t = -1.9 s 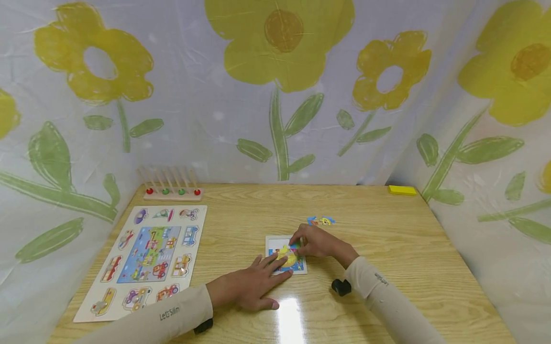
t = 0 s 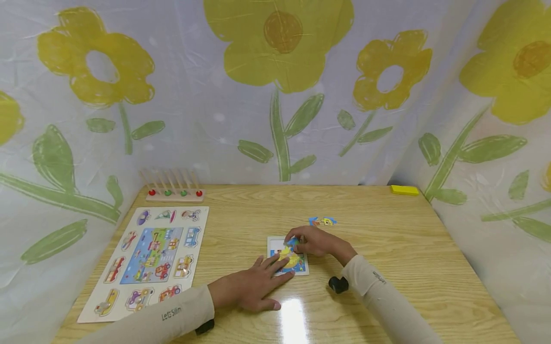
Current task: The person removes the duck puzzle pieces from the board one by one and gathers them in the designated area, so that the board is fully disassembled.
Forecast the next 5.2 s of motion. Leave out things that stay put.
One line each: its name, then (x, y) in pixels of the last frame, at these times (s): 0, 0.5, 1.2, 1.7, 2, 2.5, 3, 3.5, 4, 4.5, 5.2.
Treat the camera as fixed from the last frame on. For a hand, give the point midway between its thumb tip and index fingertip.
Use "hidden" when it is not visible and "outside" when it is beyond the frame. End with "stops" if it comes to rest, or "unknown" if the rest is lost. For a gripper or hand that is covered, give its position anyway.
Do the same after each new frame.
blue corner puzzle piece: (293, 243) (293, 241) (297, 239) (301, 240) (306, 238) (318, 235) (330, 233) (342, 227) (348, 223) (347, 221) (343, 221)
right hand: (283, 244) (286, 241) (290, 237) (294, 236) (300, 235) (310, 232) (323, 230) (335, 225) (340, 221) stops

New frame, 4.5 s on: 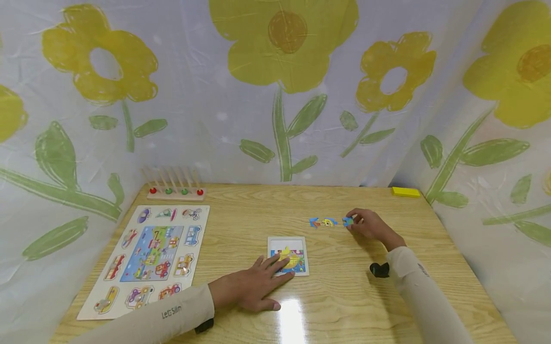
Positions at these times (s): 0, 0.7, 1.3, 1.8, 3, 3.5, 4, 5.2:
right hand: (339, 221) (336, 221) (336, 220) (336, 217) (290, 238) (277, 249) (274, 252) (274, 254)

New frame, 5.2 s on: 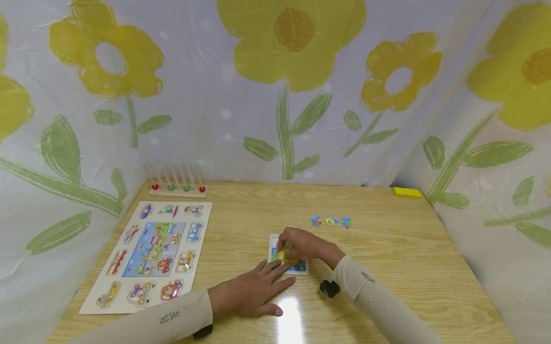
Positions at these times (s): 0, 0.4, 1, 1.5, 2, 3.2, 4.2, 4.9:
blue and orange edge puzzle piece: (277, 253) (277, 254) (278, 252) (280, 248) (281, 248) (300, 251) (311, 251) (319, 243)
right hand: (276, 252) (276, 252) (275, 252) (275, 253) (275, 249) (292, 248) (303, 249) (313, 241)

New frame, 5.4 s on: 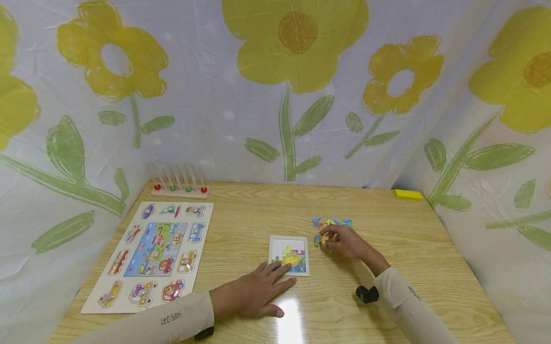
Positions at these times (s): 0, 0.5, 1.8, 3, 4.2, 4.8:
right hand: (314, 239) (313, 239) (313, 238) (287, 247) stops

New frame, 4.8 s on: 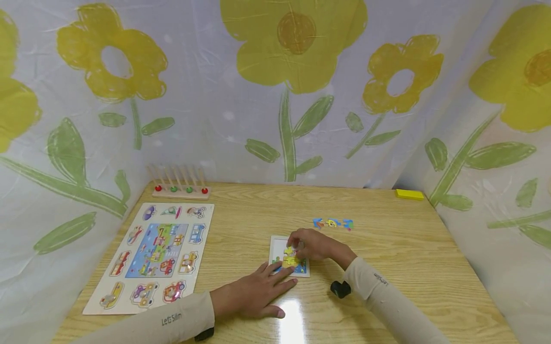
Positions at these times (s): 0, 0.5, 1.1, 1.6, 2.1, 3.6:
yellow duck-body puzzle piece: (290, 252) (291, 251) (294, 251) (300, 246) (306, 241) (322, 245)
right hand: (285, 249) (282, 250) (286, 250) (293, 245) (294, 238) (312, 241)

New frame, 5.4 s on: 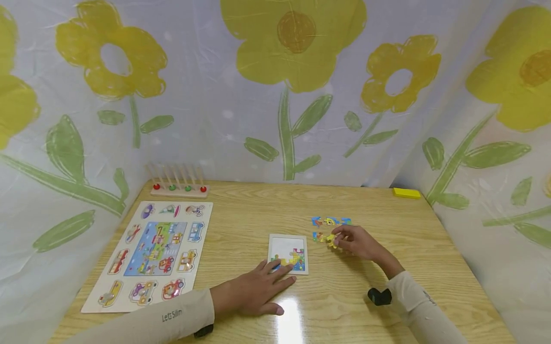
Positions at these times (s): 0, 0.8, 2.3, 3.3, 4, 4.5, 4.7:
right hand: (325, 236) (329, 234) (324, 234) (325, 233) (305, 242) (294, 248) (291, 250)

